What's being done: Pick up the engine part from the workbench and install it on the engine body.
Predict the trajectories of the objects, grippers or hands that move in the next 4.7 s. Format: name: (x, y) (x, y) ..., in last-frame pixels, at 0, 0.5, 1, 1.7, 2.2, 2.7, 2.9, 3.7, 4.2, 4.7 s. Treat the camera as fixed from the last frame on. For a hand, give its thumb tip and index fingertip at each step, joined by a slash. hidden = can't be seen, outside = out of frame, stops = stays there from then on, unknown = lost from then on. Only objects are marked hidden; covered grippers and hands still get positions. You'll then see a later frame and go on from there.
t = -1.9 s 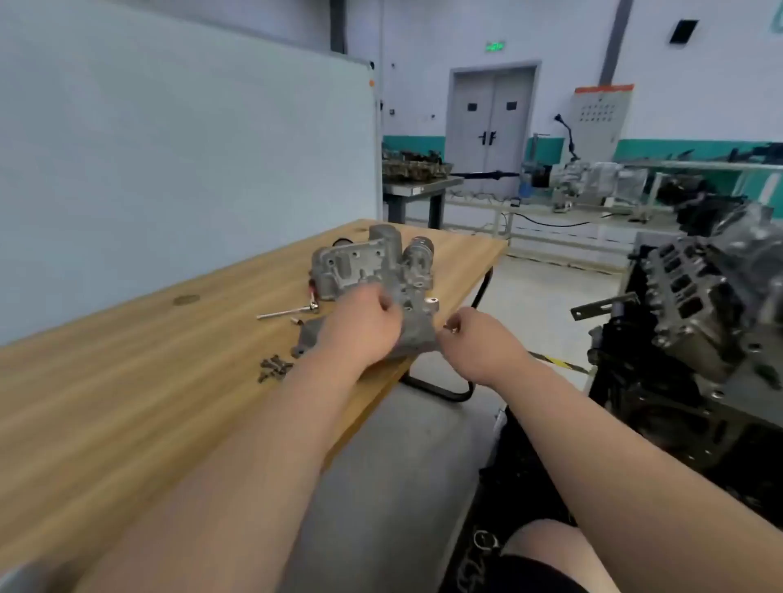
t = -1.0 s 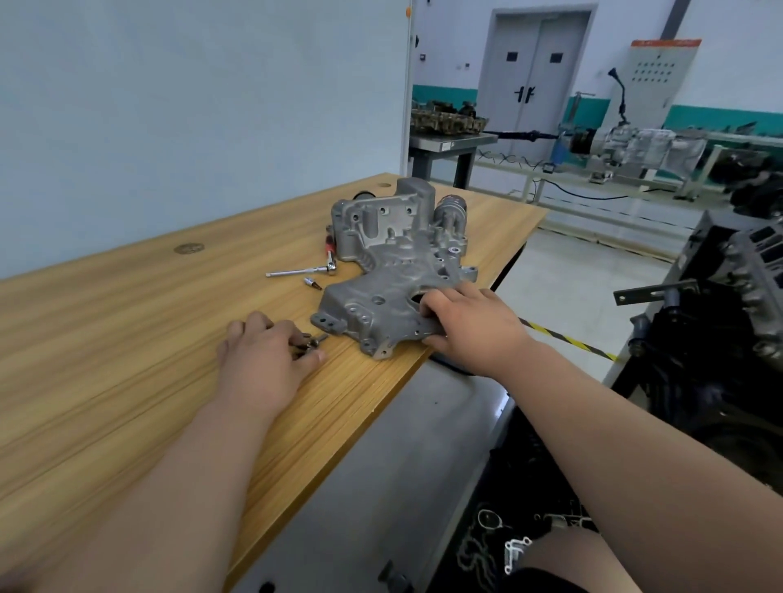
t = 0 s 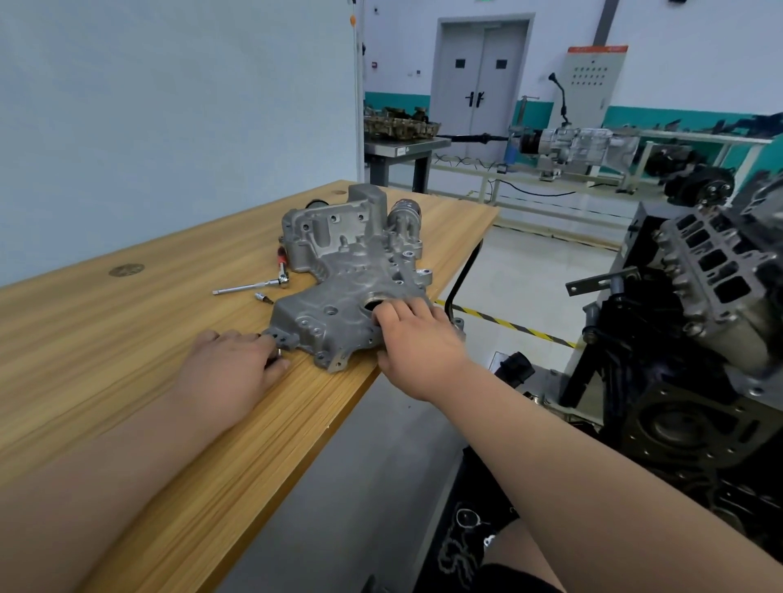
gray metal engine timing cover: (355, 275) (355, 275) (355, 275) (355, 275) (371, 272) (395, 296) (411, 313) (461, 326) (643, 313) outside
small steel bolt: (274, 355) (271, 323) (268, 292) (289, 286) (304, 282) hidden hidden hidden hidden hidden
left hand: (291, 351)/(273, 354) (287, 318)/(266, 328) (264, 274)/(274, 271) (317, 256)/(319, 274) (306, 278)/(318, 257) (322, 248)/(326, 276) (343, 237)/(341, 274) (366, 222)/(400, 259) (455, 167)/(495, 198) outside
right hand: (381, 344)/(376, 314) (381, 345)/(375, 314) (374, 339)/(373, 305) (410, 272)/(426, 281) (419, 271)/(435, 297) (459, 299)/(467, 326) (478, 324)/(486, 356) (525, 338)/(524, 389) (741, 433)/(755, 498) outside

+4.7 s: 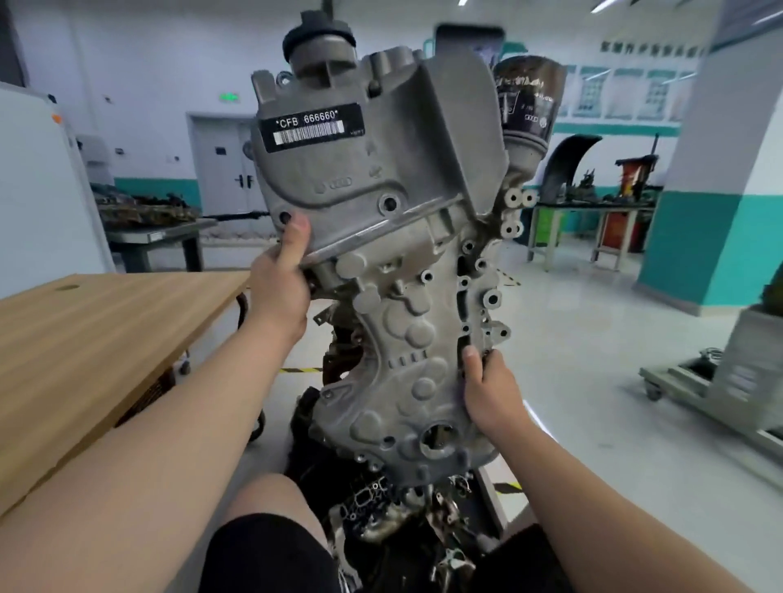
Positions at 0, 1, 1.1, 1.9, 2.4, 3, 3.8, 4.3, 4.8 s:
gray metal engine timing cover: (404, 263) (417, 332) (417, 339) (416, 341) (412, 330) (419, 324) (424, 346) (434, 331) (424, 316)
left hand: (307, 211)/(325, 230) (370, 329)/(354, 341) (369, 333)/(354, 344) (376, 326)/(362, 349) (393, 340)/(384, 340) (400, 347)/(394, 325) (398, 374)/(383, 347) (408, 357)/(394, 334) (399, 335)/(387, 330)
right hand: (459, 347)/(467, 366) (465, 326)/(483, 332) (464, 335)/(488, 336) (453, 330)/(488, 322) (460, 320)/(495, 302) (476, 315)/(507, 301) (481, 337)/(516, 323) (491, 332)/(525, 320) (473, 308)/(507, 296)

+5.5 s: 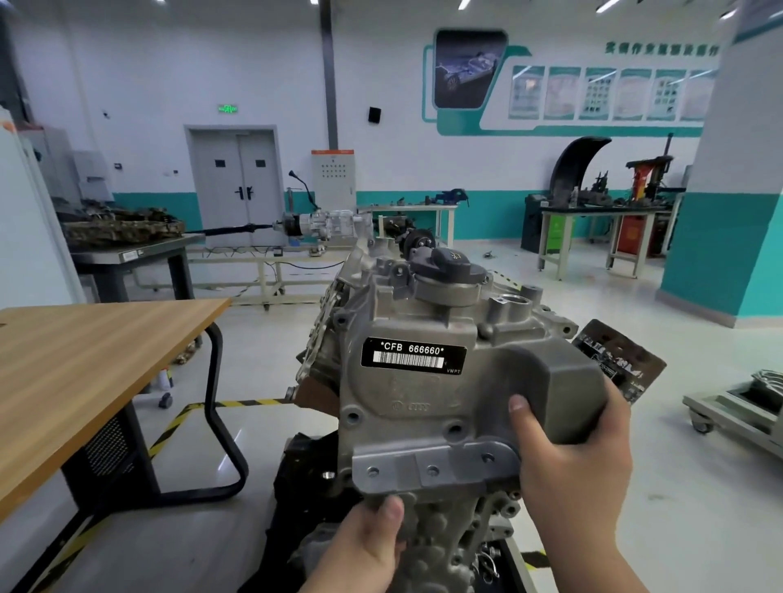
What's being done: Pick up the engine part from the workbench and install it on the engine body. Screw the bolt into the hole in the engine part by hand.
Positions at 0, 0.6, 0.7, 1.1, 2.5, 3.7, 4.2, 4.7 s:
left hand: (397, 501)/(408, 498) (404, 486)/(404, 507) (400, 485)/(403, 509) (404, 504)/(408, 494) (399, 479)/(415, 491) (414, 543)/(397, 575) (440, 537)/(400, 569) (460, 506)/(455, 517)
right hand: (517, 406)/(582, 365) (515, 392)/(579, 357) (513, 390)/(577, 356) (515, 406)/(577, 358) (378, 539)/(382, 554) (384, 581)/(400, 576) (388, 577)/(383, 557) (401, 572)/(392, 545)

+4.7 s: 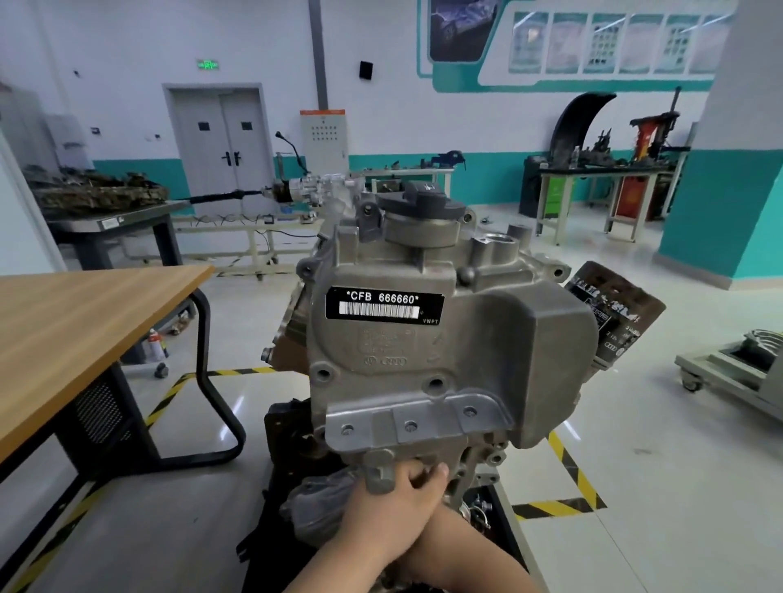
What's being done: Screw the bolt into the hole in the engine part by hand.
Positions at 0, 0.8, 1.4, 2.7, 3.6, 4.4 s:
left hand: (448, 464)/(442, 475) (437, 463)/(434, 492) (434, 461)/(423, 488) stops
right hand: (388, 529)/(379, 503) (438, 490)/(428, 472) (459, 554)/(456, 559) (456, 523)/(448, 546) stops

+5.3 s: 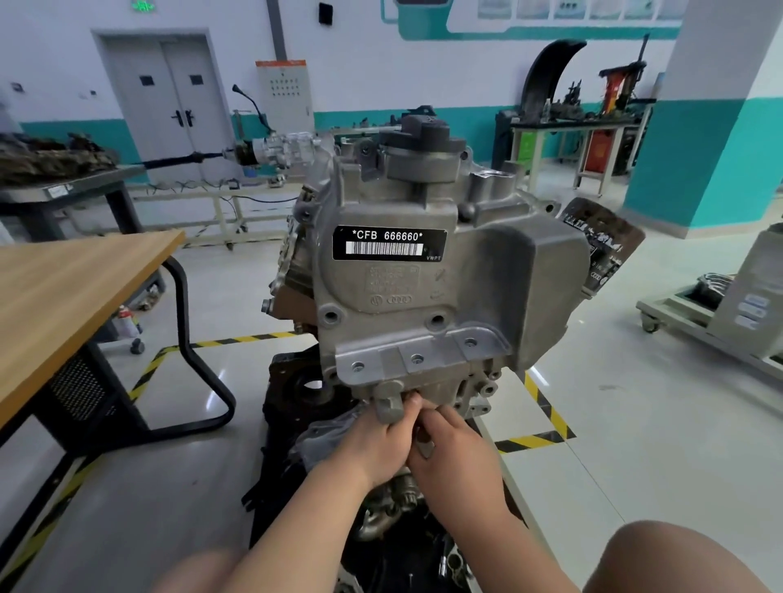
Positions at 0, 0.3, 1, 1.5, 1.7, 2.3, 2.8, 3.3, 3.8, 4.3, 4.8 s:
small steel bolt: hidden hidden hidden (462, 437) (457, 426) (483, 395) (484, 395) hidden hidden hidden hidden
left hand: (415, 389)/(440, 397) (417, 391)/(444, 408) (423, 395)/(454, 401) (425, 403)/(439, 426) (425, 401)/(433, 420) (426, 395)/(428, 419) (427, 399)/(427, 421) stops
right hand: (403, 442)/(402, 409) (411, 429)/(404, 392) (408, 436)/(406, 421) (457, 439)/(455, 438) (462, 432)/(455, 427) (485, 401)/(477, 402) (483, 400)/(477, 398) (483, 399)/(480, 393) (480, 394)/(472, 391) stops

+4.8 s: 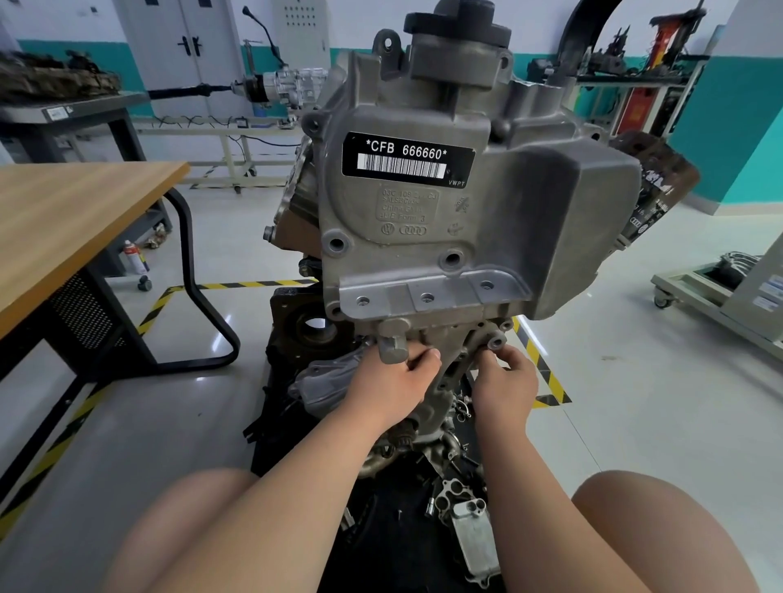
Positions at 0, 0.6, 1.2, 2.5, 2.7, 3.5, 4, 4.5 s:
left hand: (433, 349)/(430, 365) (434, 349)/(428, 366) (433, 349)/(427, 367) (434, 350)/(428, 366) (433, 350)/(426, 367) (435, 350)/(428, 365) (427, 353)/(418, 373) (236, 377)/(234, 395)
right hand: (483, 352)/(475, 347) (485, 352)/(473, 355) (493, 346)/(483, 368) (484, 348)/(477, 346) (485, 351)/(473, 358) (489, 354)/(477, 366) (446, 368)/(446, 392) (422, 350)/(418, 375)

